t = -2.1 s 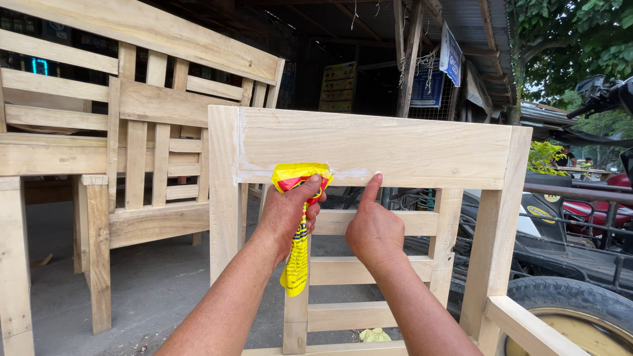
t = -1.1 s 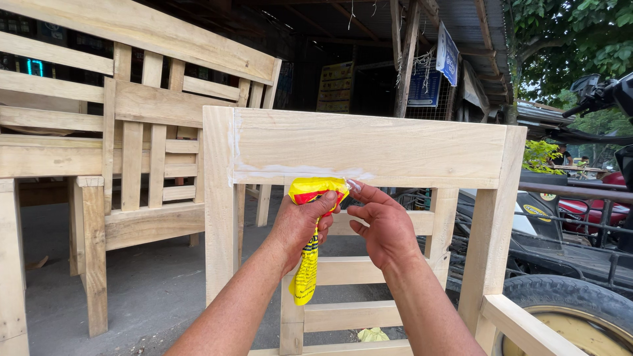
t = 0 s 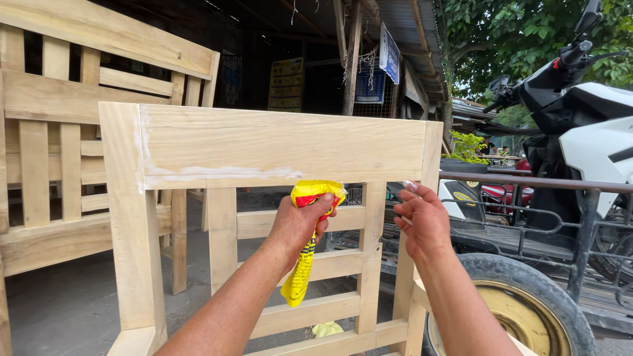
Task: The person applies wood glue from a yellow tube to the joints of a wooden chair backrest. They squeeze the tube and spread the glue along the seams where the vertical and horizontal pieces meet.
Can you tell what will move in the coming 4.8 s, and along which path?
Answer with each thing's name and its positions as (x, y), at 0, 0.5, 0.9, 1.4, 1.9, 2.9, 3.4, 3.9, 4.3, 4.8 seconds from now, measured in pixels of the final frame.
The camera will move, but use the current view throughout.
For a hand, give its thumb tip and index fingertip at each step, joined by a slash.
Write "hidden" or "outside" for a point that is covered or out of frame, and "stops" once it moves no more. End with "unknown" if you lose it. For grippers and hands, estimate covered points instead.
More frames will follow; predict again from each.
left hand: (331, 196)/(333, 211) (335, 183)/(340, 193) (337, 195)/(343, 203) (335, 189)/(343, 197) (332, 187)/(338, 196) stops
right hand: (403, 201)/(408, 183) (421, 194)/(425, 163) (420, 194)/(425, 159) (413, 194)/(420, 160) (410, 194)/(413, 163) (396, 200)/(398, 168) (394, 198)/(397, 166) (382, 201)/(387, 167) (390, 196)/(396, 162) (384, 209)/(378, 171)

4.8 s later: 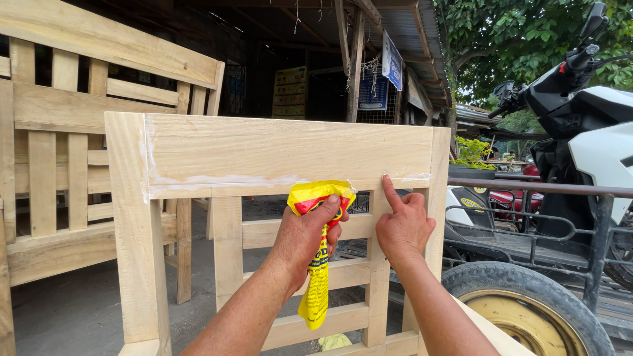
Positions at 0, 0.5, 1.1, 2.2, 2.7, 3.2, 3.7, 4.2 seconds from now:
left hand: (338, 198)/(345, 206) (334, 194)/(342, 206) (336, 197)/(345, 207) (335, 199)/(343, 206) (338, 203)/(344, 215) (337, 203)/(339, 213) stops
right hand: (391, 218)/(385, 179) (400, 220)/(395, 177) (419, 217)/(424, 171) (372, 218)/(391, 176) (375, 210)/(372, 188) (357, 215)/(346, 195) (358, 221)/(353, 199) (391, 213)/(393, 179)

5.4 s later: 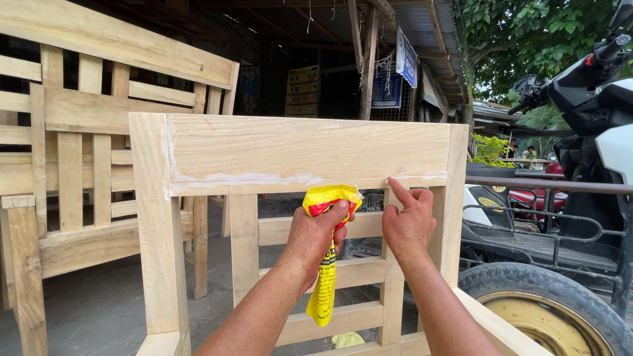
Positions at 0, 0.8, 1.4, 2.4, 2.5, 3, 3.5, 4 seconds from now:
yellow glue tube: (329, 237) (325, 236) (322, 234) (314, 232) (313, 232) (310, 231) stops
left hand: (347, 203)/(353, 216) (343, 200)/(350, 215) (337, 198)/(344, 212) (326, 197)/(331, 210) (324, 195)/(331, 208) (319, 195)/(327, 206) (316, 196)/(322, 204) (320, 198)/(319, 204)
right hand: (394, 210)/(392, 180) (378, 210)/(378, 179) (370, 211)/(370, 179) (357, 212)/(351, 178) (357, 214)/(350, 178) (347, 214)/(334, 182) (339, 212)/(332, 183) (337, 209)/(329, 189)

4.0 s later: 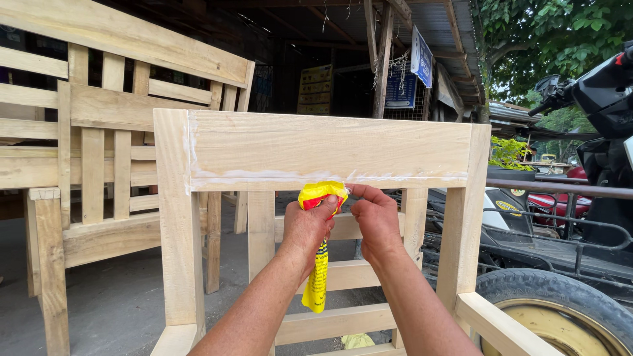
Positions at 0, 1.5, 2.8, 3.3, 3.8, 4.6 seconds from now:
yellow glue tube: (320, 230) (313, 229) (306, 225) (301, 234) (250, 246) (247, 242)
left hand: (336, 197)/(334, 203) (322, 195)/(326, 206) (314, 191)/(316, 198) (311, 203)/(311, 212) (252, 213)/(254, 222) (247, 210)/(247, 212)
right hand: (353, 209)/(345, 188) (342, 220)/(340, 180) (358, 218)/(358, 175) (336, 221)/(333, 175) (316, 223)/(309, 176) (289, 230)/(284, 183)

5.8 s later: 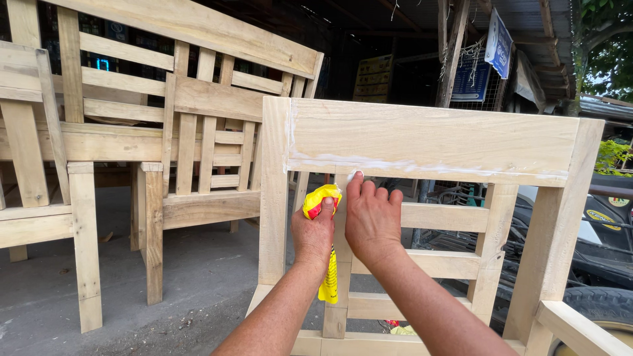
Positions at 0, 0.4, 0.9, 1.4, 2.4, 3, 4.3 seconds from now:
right hand: (360, 213)/(362, 175) (371, 215)/(363, 178) (361, 216)/(352, 193) (357, 214)/(349, 196) (363, 200)/(362, 178) (360, 201)/(363, 178) (357, 218)/(352, 177)

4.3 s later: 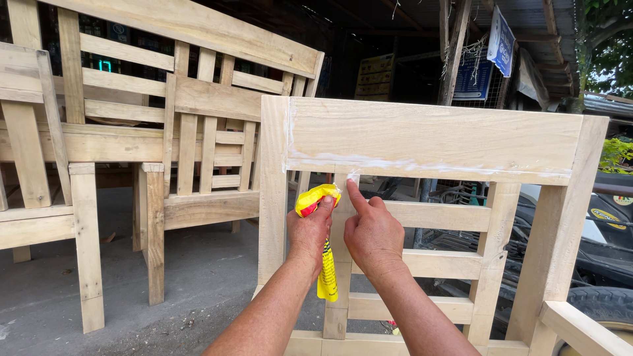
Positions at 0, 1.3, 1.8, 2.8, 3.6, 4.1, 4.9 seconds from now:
right hand: (356, 220)/(351, 178) (349, 219)/(339, 173) (350, 215)/(338, 170) (349, 220)/(342, 173) (344, 222)/(343, 168) (351, 214)/(344, 172) (344, 205)/(333, 193)

